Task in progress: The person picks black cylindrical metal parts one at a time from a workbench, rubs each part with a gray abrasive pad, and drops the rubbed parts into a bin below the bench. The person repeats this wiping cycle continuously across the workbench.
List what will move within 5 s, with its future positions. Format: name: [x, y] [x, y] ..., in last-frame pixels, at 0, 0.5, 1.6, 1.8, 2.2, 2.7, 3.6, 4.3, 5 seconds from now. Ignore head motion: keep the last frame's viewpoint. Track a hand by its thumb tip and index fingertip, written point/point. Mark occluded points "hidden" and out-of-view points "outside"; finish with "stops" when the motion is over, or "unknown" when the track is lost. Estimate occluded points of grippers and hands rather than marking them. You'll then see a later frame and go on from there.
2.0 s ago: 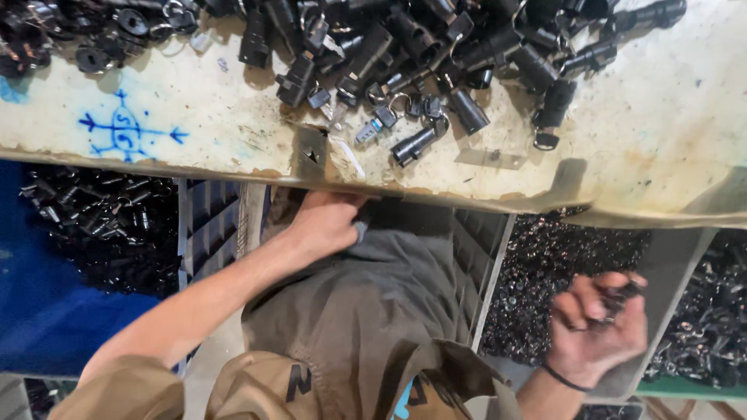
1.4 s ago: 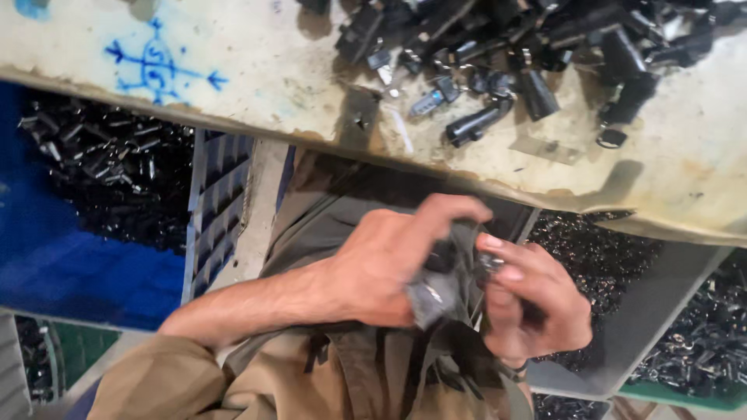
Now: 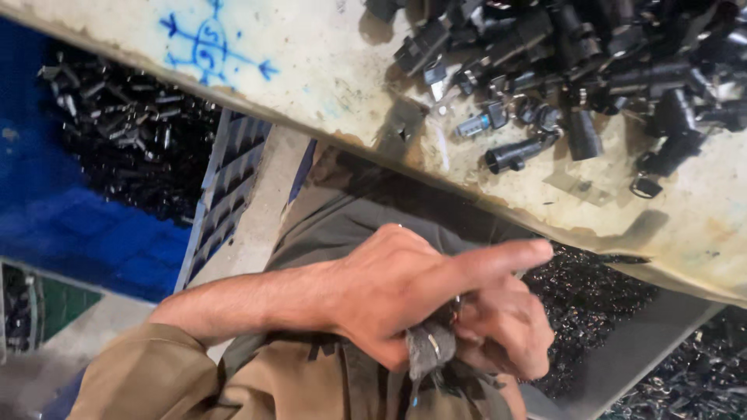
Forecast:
handful of small black lock caps: hidden hidden [521, 280] [525, 281] [533, 284] [541, 286] [542, 275] hidden hidden
slim black lock barrel with keys: [518, 153] [518, 153] [518, 153] [518, 153] [518, 153] [505, 188] [478, 261] hidden hidden
black lock barrel: hidden hidden [444, 245] [467, 283] hidden hidden hidden hidden hidden
left hand: [420, 350]/[530, 231] [416, 269]/[489, 206] [464, 280]/[477, 215] [458, 318]/[513, 217] [363, 286]/[427, 195] [493, 164]/[525, 135] [484, 269]/[502, 230] [461, 318]/[527, 220] [402, 327]/[516, 230]
right hand: [456, 300]/[474, 297] [431, 289]/[438, 262] [526, 282]/[559, 255] [480, 286]/[500, 275] [457, 295]/[471, 271] [587, 287]/[560, 261] [533, 265]/[536, 256] [478, 290]/[497, 279] [451, 307]/[461, 283]

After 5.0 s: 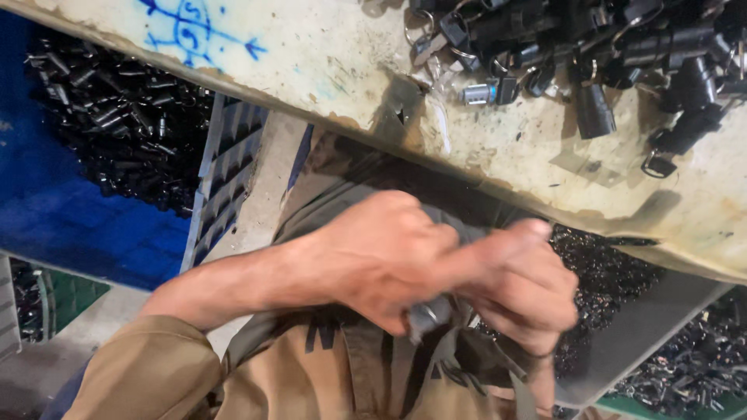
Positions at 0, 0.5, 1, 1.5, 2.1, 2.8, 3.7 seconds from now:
handful of small black lock caps: hidden [524, 255] [520, 248] [481, 221] [497, 156] hidden [537, 236]
left hand: [405, 314]/[522, 214] [428, 146]/[451, 104] outside outside [349, 162]/[341, 130] [440, 310]/[518, 204] outside
right hand: [454, 294]/[464, 269] [578, 268]/[550, 216] [565, 252]/[542, 228] [509, 209]/[502, 201] [542, 136]/[496, 101] [462, 283]/[480, 267] [562, 248]/[540, 216]

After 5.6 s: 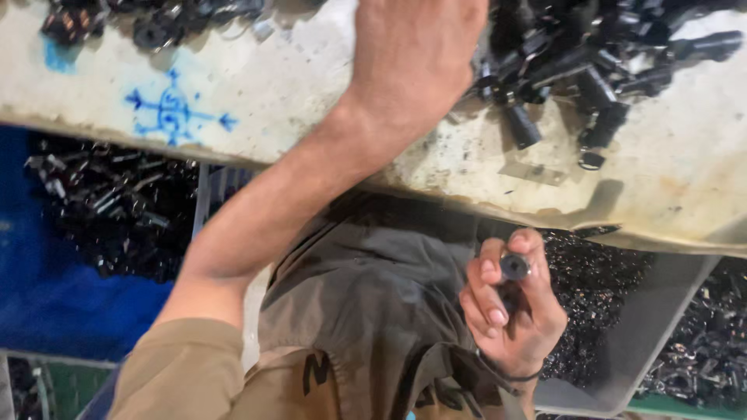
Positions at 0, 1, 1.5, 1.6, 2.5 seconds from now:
handful of small black lock caps: [514, 267] [526, 267] [532, 266] [522, 234] [484, 274]
right hand: [535, 263]/[521, 247] [458, 301]/[474, 287] [583, 231]/[570, 203] [558, 236]/[548, 203] [508, 278]/[504, 262]

